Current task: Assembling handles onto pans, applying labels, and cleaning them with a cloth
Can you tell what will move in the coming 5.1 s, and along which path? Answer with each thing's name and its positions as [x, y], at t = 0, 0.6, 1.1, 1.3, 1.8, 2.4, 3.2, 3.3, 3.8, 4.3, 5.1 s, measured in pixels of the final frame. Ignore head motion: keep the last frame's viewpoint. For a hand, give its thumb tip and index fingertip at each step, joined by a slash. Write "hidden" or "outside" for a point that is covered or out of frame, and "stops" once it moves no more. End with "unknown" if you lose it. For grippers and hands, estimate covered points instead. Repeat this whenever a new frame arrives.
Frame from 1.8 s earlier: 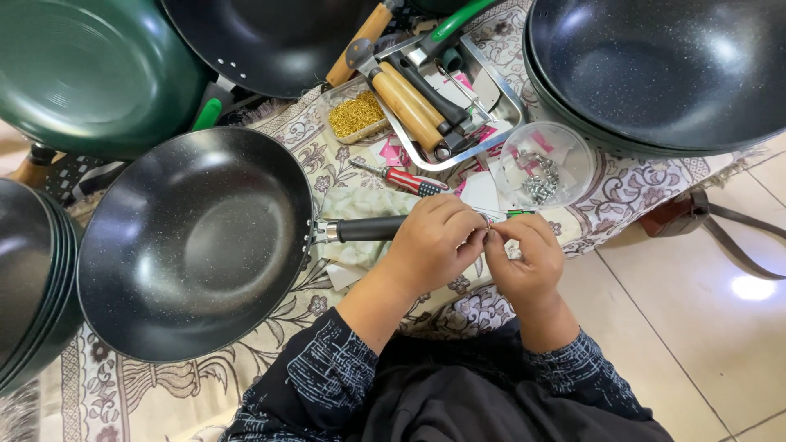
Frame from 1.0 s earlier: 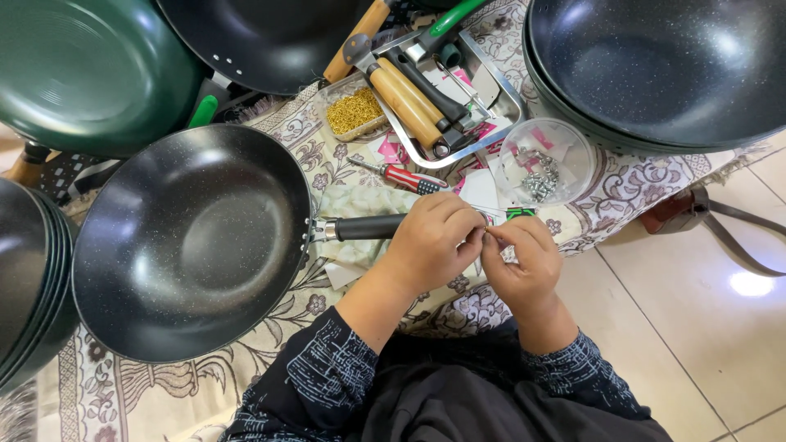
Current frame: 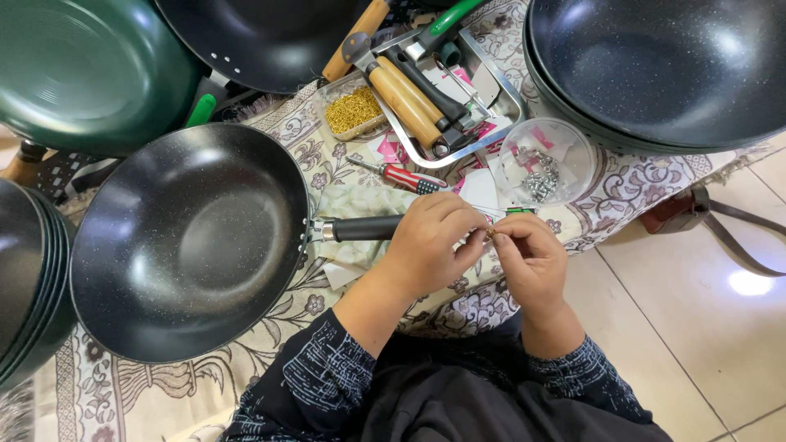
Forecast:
right hand: [497, 232]/[495, 233] [490, 234]/[492, 233] [486, 235]/[494, 233] [489, 234]/[497, 235] [482, 232]/[493, 235] stops

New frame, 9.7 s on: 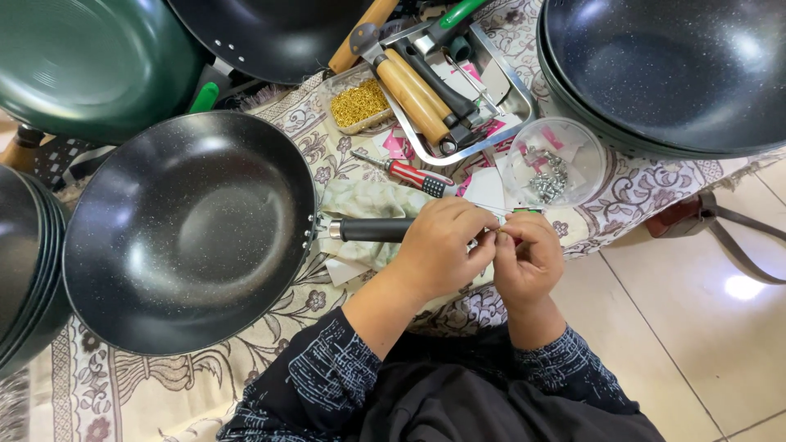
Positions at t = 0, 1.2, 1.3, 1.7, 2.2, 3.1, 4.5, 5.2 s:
right hand: [502, 228]/[504, 229] [492, 229]/[497, 234] [493, 229]/[497, 235] [495, 231]/[500, 235] [493, 232]/[499, 234] [487, 235]/[494, 232] [499, 229]/[499, 235] [489, 231]/[496, 231]

